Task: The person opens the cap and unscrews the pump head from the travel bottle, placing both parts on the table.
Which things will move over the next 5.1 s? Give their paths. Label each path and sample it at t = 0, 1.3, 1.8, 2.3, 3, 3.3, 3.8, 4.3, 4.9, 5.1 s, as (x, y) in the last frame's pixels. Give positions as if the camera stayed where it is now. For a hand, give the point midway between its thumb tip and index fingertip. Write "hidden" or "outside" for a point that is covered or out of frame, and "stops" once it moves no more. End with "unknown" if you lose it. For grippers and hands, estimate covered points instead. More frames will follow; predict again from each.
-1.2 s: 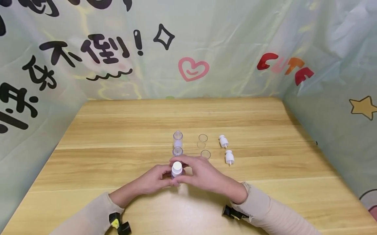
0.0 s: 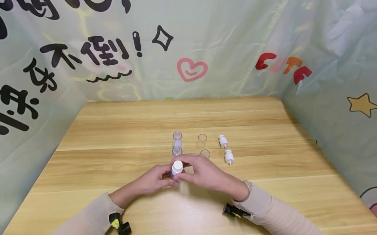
white pump head: (177, 168) (185, 156) (193, 155) (202, 153) (218, 151) (222, 151) (228, 151) (231, 157) (233, 166) (234, 168)
right hand: (175, 176) (183, 162) (191, 161) (200, 157) (217, 156) (221, 156) (227, 155) (231, 160) (233, 168) (234, 170)

